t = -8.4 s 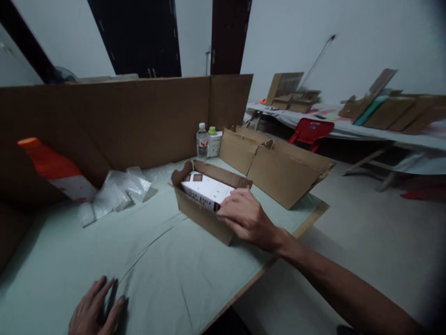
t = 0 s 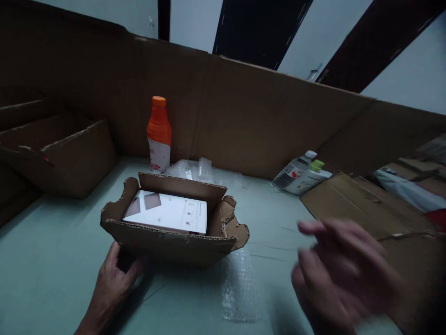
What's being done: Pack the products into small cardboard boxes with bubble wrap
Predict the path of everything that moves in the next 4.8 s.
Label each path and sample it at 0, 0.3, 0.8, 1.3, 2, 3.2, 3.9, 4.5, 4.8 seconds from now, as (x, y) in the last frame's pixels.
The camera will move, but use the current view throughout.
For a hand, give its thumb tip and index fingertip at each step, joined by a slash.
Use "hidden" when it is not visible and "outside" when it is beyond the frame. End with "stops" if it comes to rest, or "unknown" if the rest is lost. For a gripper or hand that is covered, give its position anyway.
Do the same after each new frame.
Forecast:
clear bubble wrap sheet: (204, 169) (204, 169) (200, 170) (248, 169) (294, 301) outside outside outside outside
left hand: (145, 249)/(135, 239) (144, 247)/(134, 238) (144, 248)/(132, 236) (147, 252)/(134, 241) outside/(164, 318) outside outside outside outside
right hand: (292, 242)/(323, 226) (214, 177)/(213, 181) (203, 171)/(207, 172) (264, 167)/(263, 165) outside outside outside outside outside

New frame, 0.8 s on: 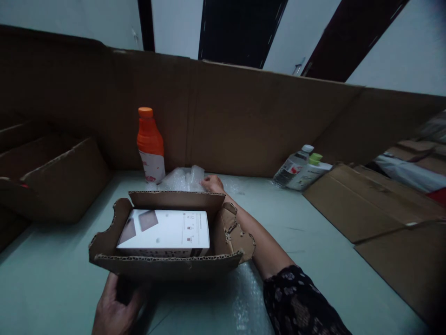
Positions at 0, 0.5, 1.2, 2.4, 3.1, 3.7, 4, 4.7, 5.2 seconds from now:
cardboard box with white carton: (169, 242) (166, 242) (167, 254) stops
clear bubble wrap sheet: (197, 177) (246, 173) (315, 322) outside outside outside outside outside outside
left hand: (142, 272)/(130, 258) (146, 277)/(132, 264) outside outside outside outside outside outside outside
right hand: (201, 177)/(205, 177) (262, 169)/(262, 167) outside outside outside outside outside outside outside

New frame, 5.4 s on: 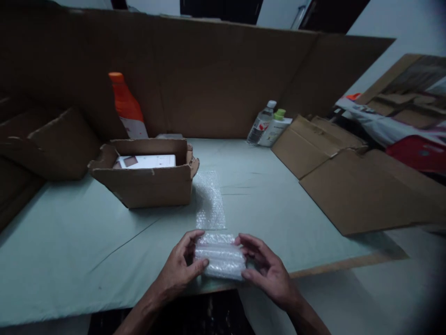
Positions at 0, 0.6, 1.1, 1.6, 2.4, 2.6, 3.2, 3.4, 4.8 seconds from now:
cardboard box with white carton: (148, 175) (148, 175) (148, 175) (148, 175) (153, 167) (175, 168) outside outside outside
clear bubble wrap sheet: (210, 199) (210, 199) (210, 199) (210, 199) (210, 199) (210, 199) (210, 199) (210, 199) (215, 188)
clear bubble wrap sheet: (220, 256) (192, 228) (180, 154) (184, 160) (179, 147) (196, 148) (41, 168) (9, 161) hidden
left hand: (207, 260)/(204, 235) (169, 230)/(175, 218) (149, 209)/(153, 200) (144, 206)/(149, 200) (133, 178)/(124, 170) (148, 189)/(139, 176) (8, 256)/outside (5, 241)/outside (166, 154)/(160, 149)
right hand: (241, 269)/(238, 236) (219, 232)/(193, 226) (188, 151)/(179, 157) (186, 154)/(184, 159) (192, 167)/(185, 166) (209, 174)/(206, 164) (86, 189)/(80, 179) (60, 188)/(62, 169) (210, 177)/(206, 175)

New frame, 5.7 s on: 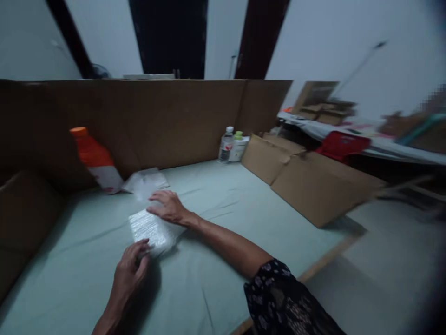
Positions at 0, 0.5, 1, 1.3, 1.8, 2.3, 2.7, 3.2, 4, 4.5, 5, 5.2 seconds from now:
cardboard box with white carton: (322, 188) (322, 188) (251, 201) (213, 207) (202, 193) stops
clear bubble wrap sheet: (159, 200) (158, 218) stops
clear bubble wrap sheet: (151, 233) (157, 235) (149, 235) (147, 242) (138, 285) (138, 284) (132, 296) (142, 301) (150, 316) outside outside outside
left hand: (147, 255)/(150, 251) (152, 264)/(157, 261) (145, 268)/(150, 264) (144, 271)/(149, 267) outside/(137, 332) (133, 316)/(137, 291) outside/(129, 320) outside/(134, 318) outside/(141, 320) outside/(145, 325) outside/(117, 312) outside/(129, 302)
right hand: (155, 207)/(154, 201) (293, 164)/(302, 165) unknown

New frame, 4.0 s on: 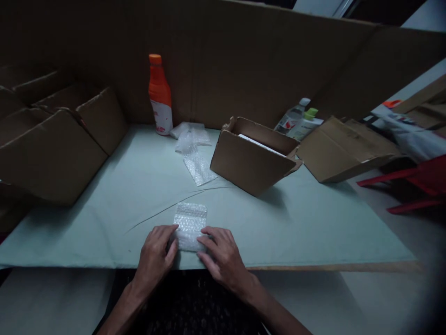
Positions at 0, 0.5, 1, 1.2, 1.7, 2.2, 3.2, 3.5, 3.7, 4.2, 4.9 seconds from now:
cardboard box with white carton: (254, 157) (254, 157) (254, 157) (254, 157) (254, 157) (259, 160) (258, 203) (254, 202) (255, 203) (257, 200) (252, 200)
clear bubble wrap sheet: (190, 227) (191, 239) (188, 242) (196, 242) (230, 224) (248, 224) (220, 177) (217, 185) (216, 184) (218, 180) (207, 181)
left hand: (175, 239)/(180, 228) (177, 245)/(183, 231) (174, 236)/(163, 216) (184, 236)/(174, 213) (216, 217)/(215, 196) (235, 147)/(243, 145) (222, 214)/(238, 209) (218, 216)/(235, 211) (218, 218)/(236, 213) (198, 215)/(196, 194) (208, 214)/(201, 200)
right hand: (201, 250)/(195, 241) (205, 248)/(198, 241) (196, 245)/(192, 238) (200, 252)/(195, 229) (235, 229)/(233, 228) (255, 230)/(254, 229) (220, 178)/(224, 182) (218, 187)/(211, 185) (219, 184)/(215, 184) (340, 203)/(334, 195) (282, 222)/(284, 203)

